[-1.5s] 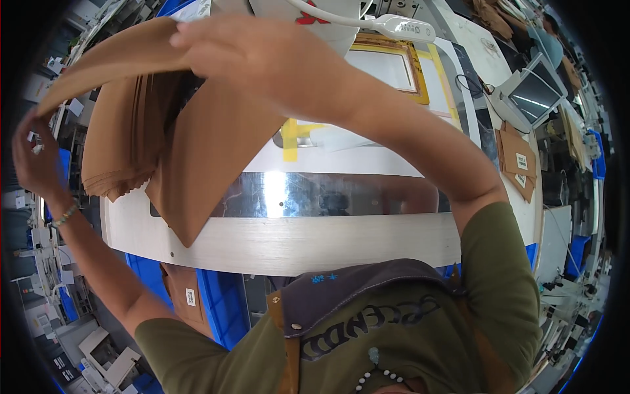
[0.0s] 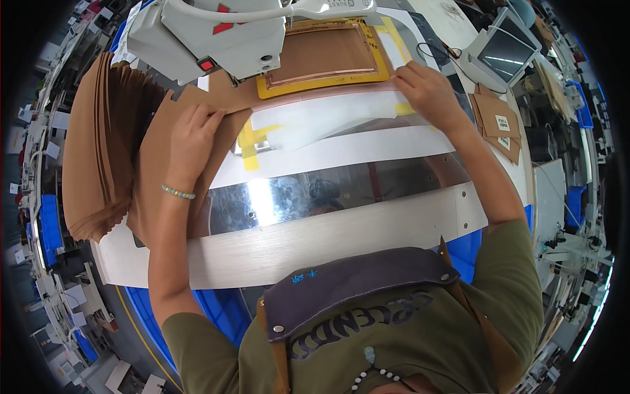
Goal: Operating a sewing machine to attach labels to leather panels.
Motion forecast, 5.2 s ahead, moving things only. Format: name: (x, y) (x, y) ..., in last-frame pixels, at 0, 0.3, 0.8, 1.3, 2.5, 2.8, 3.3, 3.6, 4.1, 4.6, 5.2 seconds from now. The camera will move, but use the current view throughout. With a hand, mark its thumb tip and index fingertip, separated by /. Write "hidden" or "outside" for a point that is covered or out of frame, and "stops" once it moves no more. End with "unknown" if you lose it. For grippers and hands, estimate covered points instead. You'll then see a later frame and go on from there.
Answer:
brown leather panel: (285, 74) (316, 62) (318, 63) (331, 60) (321, 61) (330, 64) (336, 62) stops
brown patch with white label: (497, 116) (497, 116) (497, 116) (497, 116) (497, 116) (497, 116) (497, 116) (497, 116) (490, 117) (457, 57) (303, 63)
left hand: (213, 123)/(220, 113) (230, 115)/(238, 103) (203, 144)/(199, 116) (234, 135)/(240, 107) (241, 138)/(238, 106) (231, 141)/(231, 109) (232, 142)/(233, 109) (229, 139)/(232, 109) (214, 138)/(215, 112) (201, 121)/(204, 106) (257, 87)/(270, 73)
right hand: (402, 89)/(398, 84) (414, 88)/(411, 83) (417, 87)/(414, 81) (416, 91)/(412, 84) (416, 104)/(415, 82) (410, 103)/(411, 82) (407, 109)/(412, 85) (401, 103)/(411, 84) (501, 121)/(501, 113) (472, 58)/(467, 53) (317, 62)/(307, 58)

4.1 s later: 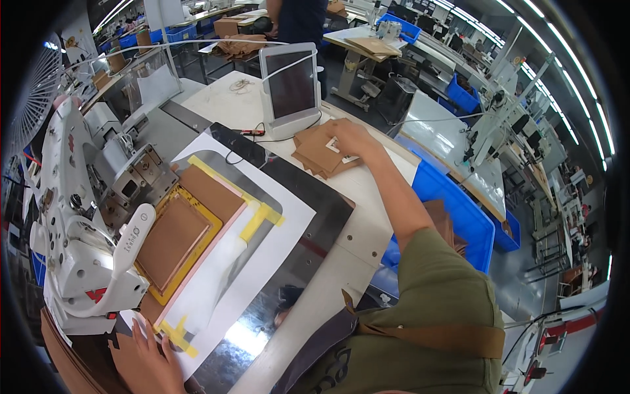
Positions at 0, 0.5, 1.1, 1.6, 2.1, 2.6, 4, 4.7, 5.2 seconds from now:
brown leather panel: (182, 236) (182, 236) (182, 236) (182, 236) (182, 236) (182, 236) (182, 236) (204, 268) (200, 270)
brown patch with white label: (325, 146) (253, 142) (167, 247) (174, 233) (175, 236) (172, 233) (190, 261) (202, 271) (203, 269)
left hand: (160, 339)/(145, 321) (141, 338)/(134, 325) (154, 289)/(153, 271) (148, 277)/(145, 258) (144, 273)/(141, 255) (143, 279)/(135, 252) (130, 303)/(129, 295) (175, 312)/(173, 296) (202, 296)/(190, 272)
right hand: (336, 136)/(331, 131) (264, 130)/(259, 128) (174, 238)/(167, 239) (177, 268)/(161, 283) (177, 265)/(159, 281) (178, 262)/(161, 278) (178, 270)/(163, 279) (227, 229)/(208, 227) (223, 232)/(209, 226)

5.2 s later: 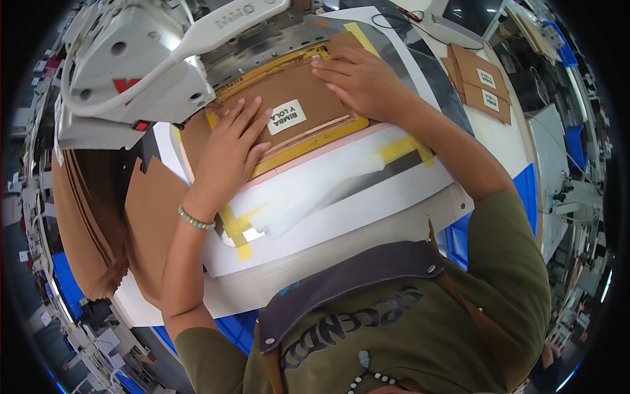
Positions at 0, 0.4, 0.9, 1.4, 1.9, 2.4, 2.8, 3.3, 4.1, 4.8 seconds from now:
brown leather panel: (281, 113) (270, 114) (267, 117) (267, 116) (267, 118) (268, 119) (262, 124) (260, 118) (249, 102) (236, 92)
brown patch with white label: (285, 113) (272, 115) (278, 112) (277, 110) (279, 111) (274, 116) (271, 122) (266, 114) (256, 105) (238, 95)
left hand: (265, 143)/(267, 111) (262, 143)/(264, 110) (279, 138)/(276, 109) (294, 134)/(291, 106) (299, 128)/(292, 103) (283, 132)/(281, 108) (280, 143)/(283, 117) (278, 125)/(281, 100) (261, 137)/(268, 111) (248, 125)/(249, 103)
right hand: (331, 86)/(319, 72) (330, 89)/(318, 72) (320, 94)/(307, 78) (309, 102)/(301, 87) (300, 106)/(300, 96) (337, 98)/(332, 86) (318, 150)/(306, 140) (317, 153)/(307, 141) (301, 136)/(287, 121) (304, 109)/(294, 98)

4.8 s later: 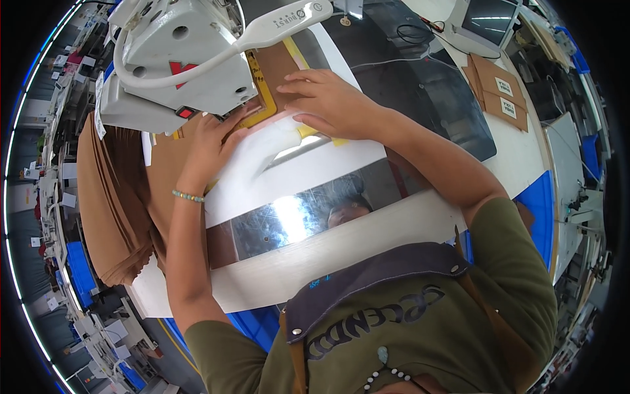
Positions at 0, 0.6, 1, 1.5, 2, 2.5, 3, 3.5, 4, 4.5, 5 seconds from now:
brown leather panel: (222, 103) (213, 121) (213, 121) (213, 121) (277, 75) (100, 244) (180, 313) (183, 317) (182, 318) (215, 347) (221, 329)
brown patch with white label: (224, 106) (203, 122) (203, 122) (203, 122) (203, 122) (115, 224) (182, 297) (183, 294) (183, 296) (224, 341) (229, 330)
stack of white translucent strips: (254, 153) (254, 153) (240, 188) (283, 170) (294, 167) (278, 175) (256, 227) stops
left hand: (244, 136)/(245, 113) (178, 175)/(162, 156) (158, 177)/(148, 159) (163, 149)/(157, 136) (187, 105)/(186, 95) (122, 264)/(114, 251) (199, 338)/(195, 328) (203, 327)/(198, 327) (202, 329)/(197, 328) (215, 366)/(211, 365) (240, 341)/(245, 347)
right hand: (298, 120)/(288, 107) (292, 125)/(280, 119) (261, 177)/(237, 165) (278, 157)/(261, 138) (285, 158)/(278, 140) (297, 148)/(290, 132) (299, 131)/(290, 119) (294, 120)/(286, 112) (293, 122)/(285, 114) (295, 119)/(285, 110) (313, 99)/(298, 87)

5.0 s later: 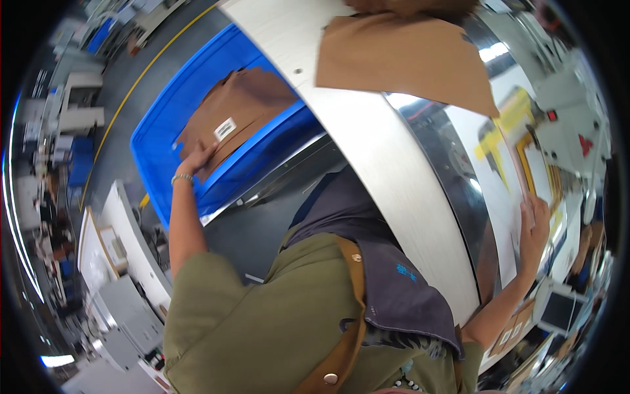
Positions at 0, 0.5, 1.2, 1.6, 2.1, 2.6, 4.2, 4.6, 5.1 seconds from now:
white translucent strip: hidden hidden (479, 168) (474, 171) (532, 159) (518, 150) (520, 153) (522, 158) (524, 157)
stack of white translucent strips: (507, 212) (513, 208) (500, 195) (494, 201) stops
left hand: (215, 145)/(204, 151) (451, 94)/(456, 82) (493, 157)/(495, 148) (498, 162)/(494, 157) (493, 142)/(498, 130) (491, 154)/(500, 128) (490, 147)/(500, 128) (493, 158)/(503, 130) (381, 80)/(399, 67)
right hand: (527, 208)/(531, 196) (510, 199)/(516, 192) (509, 194)/(512, 191) (504, 178)/(504, 173) (551, 174)/(548, 169) (515, 147)/(512, 147) (543, 179)/(538, 179) (524, 148)/(519, 132) (483, 145)/(484, 133)

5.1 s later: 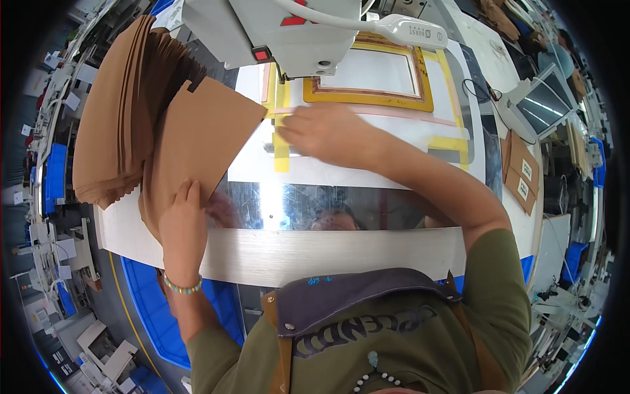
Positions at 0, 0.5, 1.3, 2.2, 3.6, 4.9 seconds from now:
brown leather panel: (197, 148) (198, 144) (208, 145) (278, 105) (380, 76) (369, 77)
left hand: (196, 207)/(193, 183) (168, 222)/(169, 197) (164, 230)/(167, 221) (195, 150)/(199, 143) (270, 110)/(278, 90) (276, 128)/(278, 101)
right hand: (299, 141)/(288, 133) (283, 129)/(274, 121) (320, 121)/(319, 118) (373, 123)/(375, 122) (452, 133)/(456, 117) (454, 137)/(455, 115)

